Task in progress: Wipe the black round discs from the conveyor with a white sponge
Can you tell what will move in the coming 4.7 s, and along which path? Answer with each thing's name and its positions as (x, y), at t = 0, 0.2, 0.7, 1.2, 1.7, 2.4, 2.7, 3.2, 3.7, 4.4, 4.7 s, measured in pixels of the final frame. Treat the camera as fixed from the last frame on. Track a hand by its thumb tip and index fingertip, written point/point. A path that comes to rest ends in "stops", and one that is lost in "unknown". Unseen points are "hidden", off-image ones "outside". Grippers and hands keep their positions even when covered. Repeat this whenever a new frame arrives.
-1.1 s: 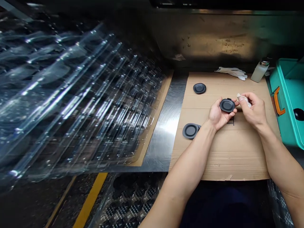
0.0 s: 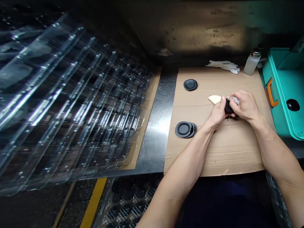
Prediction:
black round disc: (229, 106) (229, 107) (228, 105) (219, 98) (222, 99) (229, 104) (227, 101) (222, 97) (204, 95) (217, 101) (219, 100)
white half-round sponge: (214, 99) (214, 99) (214, 99) (214, 99) (214, 99) (214, 99) (216, 98) (218, 96) (220, 94) (220, 94) (225, 93)
small white cloth glove: (235, 100) (234, 102) (241, 98) (243, 91) (237, 96) (240, 97) (251, 90) (249, 95) (252, 116) stops
left hand: (226, 93)/(234, 103) (226, 94)/(234, 103) (224, 93)/(234, 98) (212, 91)/(226, 89) (215, 93)/(226, 89) (225, 94)/(233, 96) (239, 107)/(223, 86) (230, 97)/(213, 81) (196, 92)/(202, 83) (213, 93)/(222, 88) (216, 94)/(223, 89)
right hand: (231, 99)/(229, 100) (231, 100)/(229, 101) (236, 96)/(234, 97) (237, 89)/(235, 89) (232, 94)/(231, 94) (236, 94)/(232, 95) (248, 89)/(246, 90) (246, 95)/(246, 96) (223, 103)/(219, 97) (222, 98)/(223, 94) (226, 96)/(228, 92)

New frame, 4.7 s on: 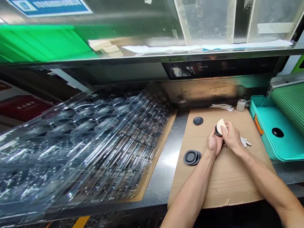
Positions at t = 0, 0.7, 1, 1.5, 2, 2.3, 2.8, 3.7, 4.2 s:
black round disc: (218, 131) (215, 130) (215, 131) (216, 130) (182, 158) (190, 160) hidden hidden hidden
stack of black round discs: (192, 158) (192, 158) (192, 158) (192, 158) (192, 158) (192, 158) (190, 158) outside (227, 203)
white half-round sponge: (221, 125) (218, 127) (221, 127) (224, 125) (219, 134) (220, 135) (221, 138) stops
left hand: (215, 127)/(220, 123) (213, 126)/(217, 124) (212, 127)/(216, 126) (210, 126)/(215, 125) (185, 150)/(185, 150) (194, 154)/(196, 150) (195, 165)/(199, 153) outside (227, 193)/(229, 195)
right hand: (222, 128)/(223, 124) (220, 132)/(220, 125) (222, 130)/(222, 125) (225, 129)/(224, 124) (221, 135)/(221, 132) (221, 134)/(222, 134) (227, 160)/(226, 153) outside outside

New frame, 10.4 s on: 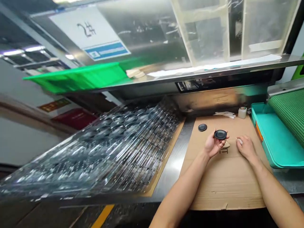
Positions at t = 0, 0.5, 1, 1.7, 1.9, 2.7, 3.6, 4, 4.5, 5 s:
black round disc: (220, 134) (214, 134) (212, 137) (212, 140) (215, 140) (213, 139) (213, 139) (214, 139) (217, 140) (217, 141)
white half-round sponge: (226, 145) (226, 145) (226, 145) (226, 145) hidden hidden (216, 136) (218, 139) (217, 151) (219, 134)
small white cloth glove: (240, 141) (235, 124) (235, 128) (235, 129) (235, 129) (238, 139) stops
left hand: (217, 128)/(227, 132) (208, 131)/(216, 126) (207, 131)/(216, 129) (209, 130)/(217, 133) (223, 141)/(216, 129) (217, 138)/(211, 126) (211, 134)/(217, 133) (211, 133)/(218, 133) (213, 134)/(220, 134) (213, 135)/(219, 135)
right hand: (238, 140)/(236, 140) (234, 125)/(235, 125) (235, 127)/(236, 126) (234, 128)/(235, 127) (233, 128)/(235, 127) (221, 145)/(219, 140) (216, 142)/(215, 137) (220, 140)/(220, 134) (218, 146)/(216, 147) (220, 136)/(220, 135)

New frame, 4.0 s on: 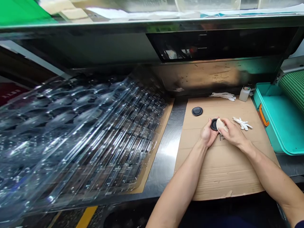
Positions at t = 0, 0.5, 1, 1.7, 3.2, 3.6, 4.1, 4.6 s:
black round disc: (215, 125) (218, 126) (218, 126) (216, 125) (213, 124) (217, 129) (223, 136) (220, 131)
white half-round sponge: (220, 124) (219, 138) (220, 119) (224, 122) (230, 131) stops
small white cloth glove: (243, 124) (243, 124) (243, 124) (243, 124) (241, 121) (228, 122) (227, 127) (239, 118)
left hand: (210, 118)/(219, 117) (213, 118)/(221, 119) (213, 120)/(221, 119) (211, 120)/(217, 119) (208, 116)/(216, 115) (211, 117)/(225, 125) (220, 119)/(227, 135) (221, 121)/(219, 117)
right hand: (222, 126)/(221, 119) (219, 132)/(217, 133) (222, 121)/(221, 120) (226, 119)/(225, 119) (240, 119)/(242, 119) (227, 122)/(224, 121) (226, 127)/(227, 132) (237, 118)/(236, 119)

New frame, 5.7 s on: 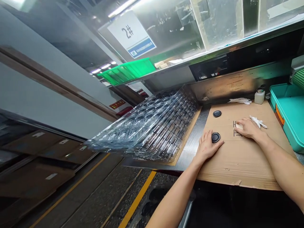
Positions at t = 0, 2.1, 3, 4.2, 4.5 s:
black round disc: (215, 137) (208, 141) stops
black round disc: hidden (256, 105) (232, 117) (228, 116) (222, 117)
white half-round sponge: hidden hidden (236, 115) (242, 116) (238, 121)
left hand: (223, 142)/(214, 132) (255, 105)/(251, 102) (231, 116)/(236, 116) (224, 114)/(230, 112) (219, 115)/(226, 113)

